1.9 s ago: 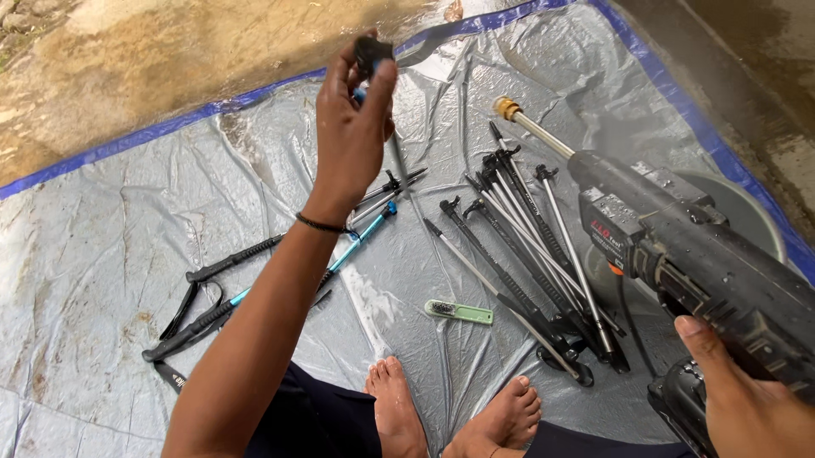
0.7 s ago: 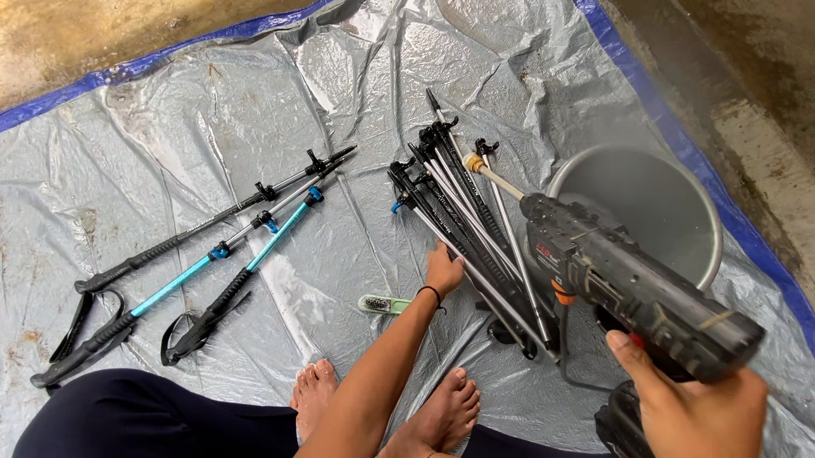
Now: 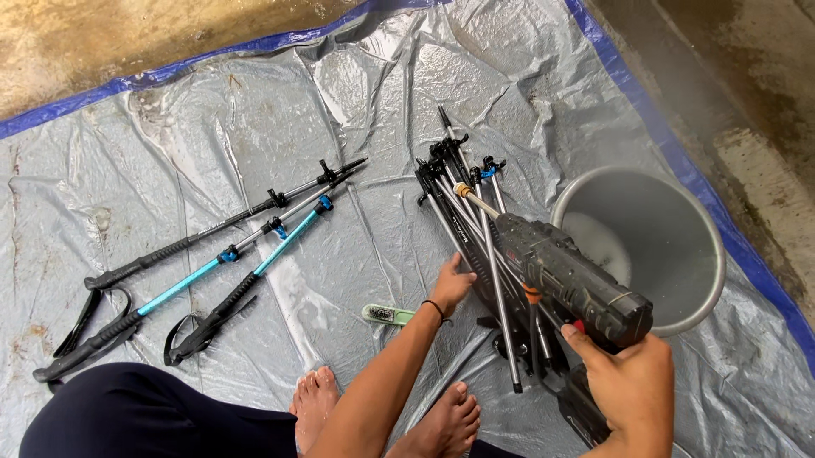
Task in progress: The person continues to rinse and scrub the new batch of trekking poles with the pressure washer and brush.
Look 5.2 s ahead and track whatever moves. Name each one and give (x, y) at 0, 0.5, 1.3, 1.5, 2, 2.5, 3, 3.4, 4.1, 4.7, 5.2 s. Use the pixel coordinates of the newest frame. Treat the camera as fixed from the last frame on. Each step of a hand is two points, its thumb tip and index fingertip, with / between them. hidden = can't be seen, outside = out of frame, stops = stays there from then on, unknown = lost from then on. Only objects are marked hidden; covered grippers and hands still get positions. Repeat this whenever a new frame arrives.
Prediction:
black cordless pressure washer: (567, 280) (571, 274) (486, 290) (480, 295) (475, 308) (473, 303) (467, 306) (472, 304) (469, 311) (457, 315) (457, 315)
green scrub brush: (390, 316) (390, 316) (390, 316) (390, 316) (390, 316) (390, 316) (390, 316) (390, 316) (390, 316) (386, 318) (547, 219)
short turquoise pole section with black grip: (256, 275) (256, 275) (256, 275) (256, 275) (256, 275) (256, 275) (256, 275) (256, 275) (256, 275) (285, 294) (315, 267)
silver pole section with blue clamp: (497, 277) (497, 277) (497, 277) (497, 277) (469, 260) (489, 245) stops
left hand: (479, 280)/(460, 253) (506, 296)/(480, 303) (449, 290)/(447, 272) (447, 287)/(445, 273) (445, 296)/(441, 284) (442, 304)/(457, 308) (424, 272)/(422, 271) (446, 265)/(437, 259) (421, 251)/(410, 252) (331, 286)/(309, 277) (370, 242)/(356, 249)
right hand: (569, 335)/(582, 336) (571, 333)/(583, 328) (489, 341)/(492, 325) (488, 349)/(502, 329) (480, 364)/(494, 345) (485, 359)/(496, 340) (473, 370)/(495, 324) (477, 350)/(503, 322) (486, 316)/(534, 294) (386, 340)/(393, 313) (531, 233)/(533, 238)

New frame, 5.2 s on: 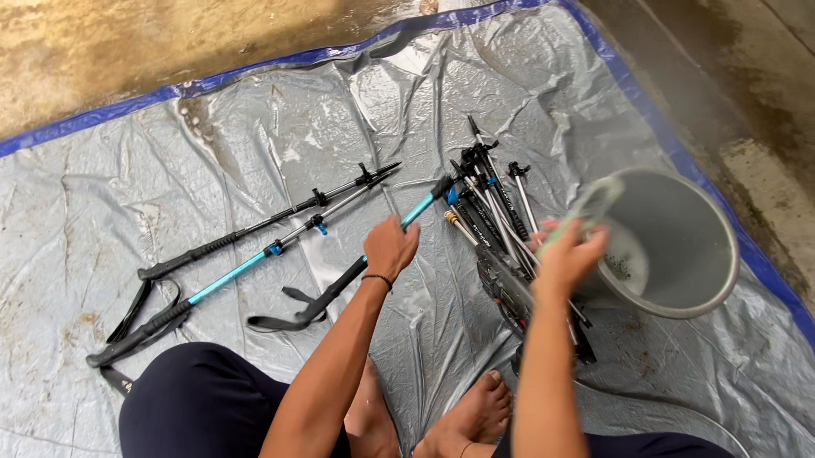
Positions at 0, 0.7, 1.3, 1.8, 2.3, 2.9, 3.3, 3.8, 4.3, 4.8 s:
green scrub brush: (583, 214) (604, 245) (648, 190) (430, 178) (415, 208) (458, 168) (422, 210) (454, 185) (453, 187) (426, 217)
short turquoise pole section with black grip: (369, 257) (480, 226) (436, 234) (407, 240) (404, 252) (411, 238) (408, 255) (418, 242) (414, 239) (406, 234)
left hand: (418, 236)/(403, 243) (487, 163)/(496, 189) (447, 147)/(467, 166) (407, 144)/(452, 178) (407, 146)/(451, 179) (426, 164)/(448, 192) (420, 163)/(445, 191) (419, 164)/(458, 194) (446, 176)/(455, 176) (451, 157)/(440, 177)
right hand: (572, 224)/(573, 229) (595, 267)/(606, 274) (675, 220)/(656, 225) (463, 173)/(471, 215) (443, 180)/(479, 217) (475, 169)/(496, 212) (451, 186)/(478, 222) (476, 178)/(485, 225) (465, 215)/(443, 241) (444, 234)/(428, 247)

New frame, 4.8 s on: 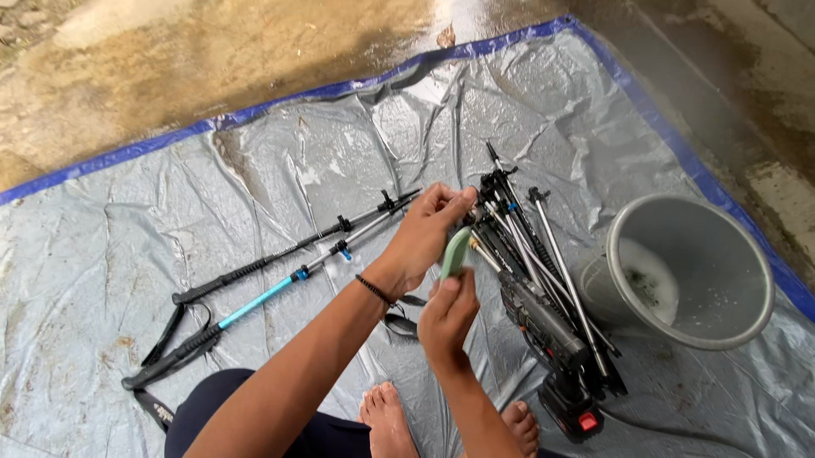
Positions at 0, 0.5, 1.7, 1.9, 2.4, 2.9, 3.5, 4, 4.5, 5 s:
green scrub brush: (455, 254) (486, 211) (467, 241) (465, 233) (476, 254) (468, 266) (483, 245) (476, 256) (470, 266) (500, 247)
short turquoise pole section with black grip: (437, 274) (447, 261) (451, 264) (448, 264) (453, 267) (463, 264) (456, 256) (450, 269) (464, 253) (481, 264)
left hand: (479, 197)/(468, 215) (461, 204)/(455, 220) (456, 206)/(472, 224) (444, 206)/(451, 240) (455, 215)/(446, 243) (484, 217)/(455, 248) (473, 216)/(448, 243) (458, 216)/(437, 211) (460, 217)/(488, 222) (479, 237)/(506, 244)
right hand: (471, 270)/(455, 281) (479, 255)/(457, 271) (475, 269)/(446, 290) (467, 266)/(446, 284) (477, 274)/(455, 263) (471, 292)/(450, 308) (486, 269)/(453, 274) (489, 270)/(457, 271) (476, 280)/(458, 261) (500, 259)/(469, 265)

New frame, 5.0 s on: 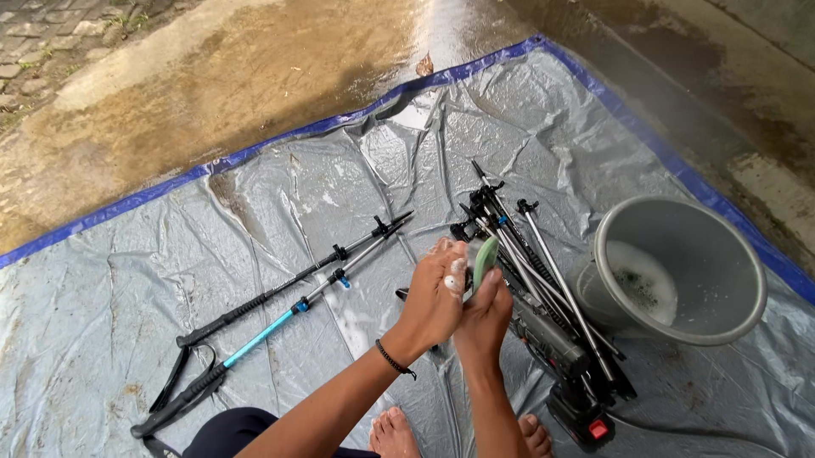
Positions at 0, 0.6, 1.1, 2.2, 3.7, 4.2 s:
green scrub brush: (484, 263) (494, 301) (491, 257) (478, 264) (455, 241) (457, 244)
short turquoise pole section with black grip: (463, 282) (470, 266) (468, 274) (456, 257) (443, 265) (445, 269)
left hand: (458, 256)/(486, 260) (460, 247)/(490, 239) (466, 253)/(495, 248) (472, 252)/(468, 262) (436, 244)/(451, 226) (430, 262)/(416, 238)
right hand: (484, 275)/(456, 283) (499, 317)/(473, 317) (486, 276)/(463, 280) (484, 281)/(452, 289) (471, 242)/(499, 289) (466, 232)/(521, 272)

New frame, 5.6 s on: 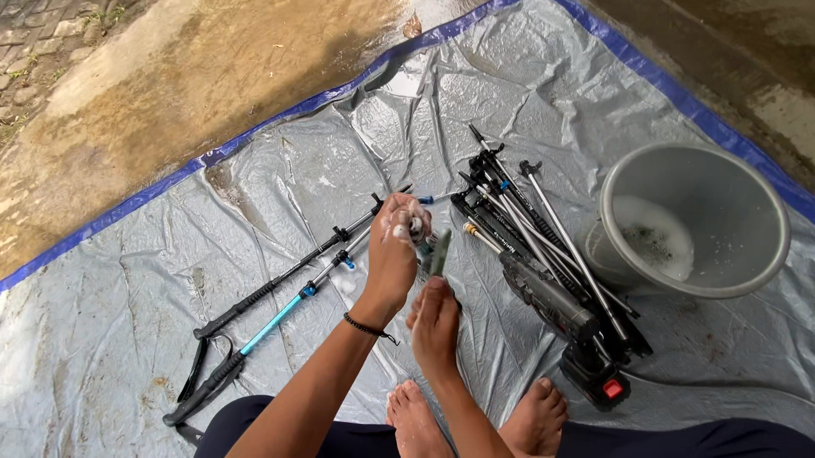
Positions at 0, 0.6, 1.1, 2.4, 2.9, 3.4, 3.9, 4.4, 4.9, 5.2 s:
green scrub brush: (439, 257) (444, 272) (434, 278) (480, 253) (453, 280) (458, 230) (452, 207) (474, 245) (458, 260) (469, 260)
short turquoise pole section with black grip: (424, 252) (438, 269) (419, 276) (449, 278) (433, 280) (429, 271) (443, 267) (432, 287) (445, 267) (452, 282)
left hand: (413, 217)/(426, 233) (436, 221)/(439, 251) (411, 232)/(421, 221) (445, 233)/(447, 247) (456, 210)/(457, 231) (425, 200)/(448, 227) (414, 197)/(458, 206) (453, 232)/(432, 238) (451, 224)/(456, 226) (453, 219)/(468, 242)
right hand: (439, 288)/(426, 315) (441, 300)/(424, 329) (438, 295)/(424, 333) (482, 283)/(456, 308) (464, 300)/(442, 328) (468, 259)/(472, 300) (459, 231)/(478, 276) (480, 272)/(461, 305) (472, 282)/(444, 320) (477, 276)/(442, 309)

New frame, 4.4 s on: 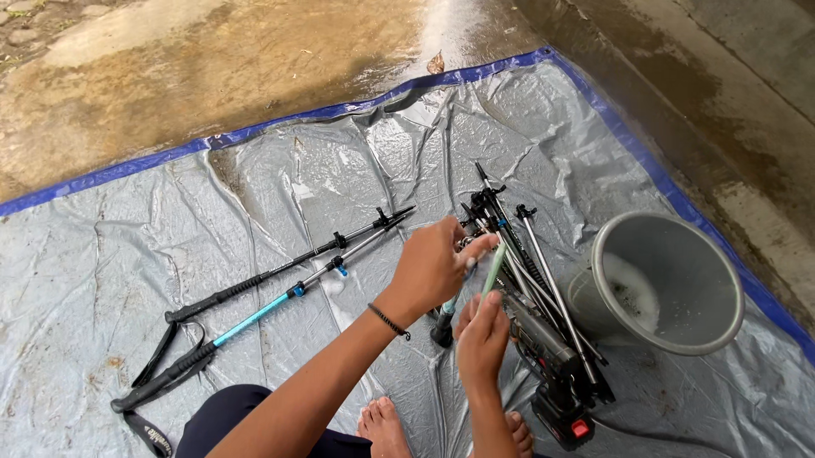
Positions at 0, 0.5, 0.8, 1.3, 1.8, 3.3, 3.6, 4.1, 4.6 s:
green scrub brush: (493, 271) (476, 282) (483, 285) (491, 269) (492, 265) (486, 279) (489, 281) (642, 250) (562, 275)
short turquoise pole section with black grip: (450, 303) (472, 285) (476, 300) (474, 305) (476, 294) (462, 311) (463, 307) (447, 309) (437, 301)
left hand: (478, 256)/(457, 258) (488, 247)/(484, 251) (489, 243)/(493, 267) (491, 242)/(489, 267) (487, 241)/(474, 272) (480, 244)/(487, 278) (477, 242)/(498, 240) (498, 264)/(474, 242) (463, 246)/(469, 230)
right hand: (495, 297)/(472, 325) (486, 305)/(456, 336) (489, 301)/(451, 326) (494, 300)/(466, 324) (491, 293)/(459, 314) (491, 296)/(471, 321) (495, 297)/(478, 326) (636, 261)/(652, 283) (620, 311)/(615, 318)

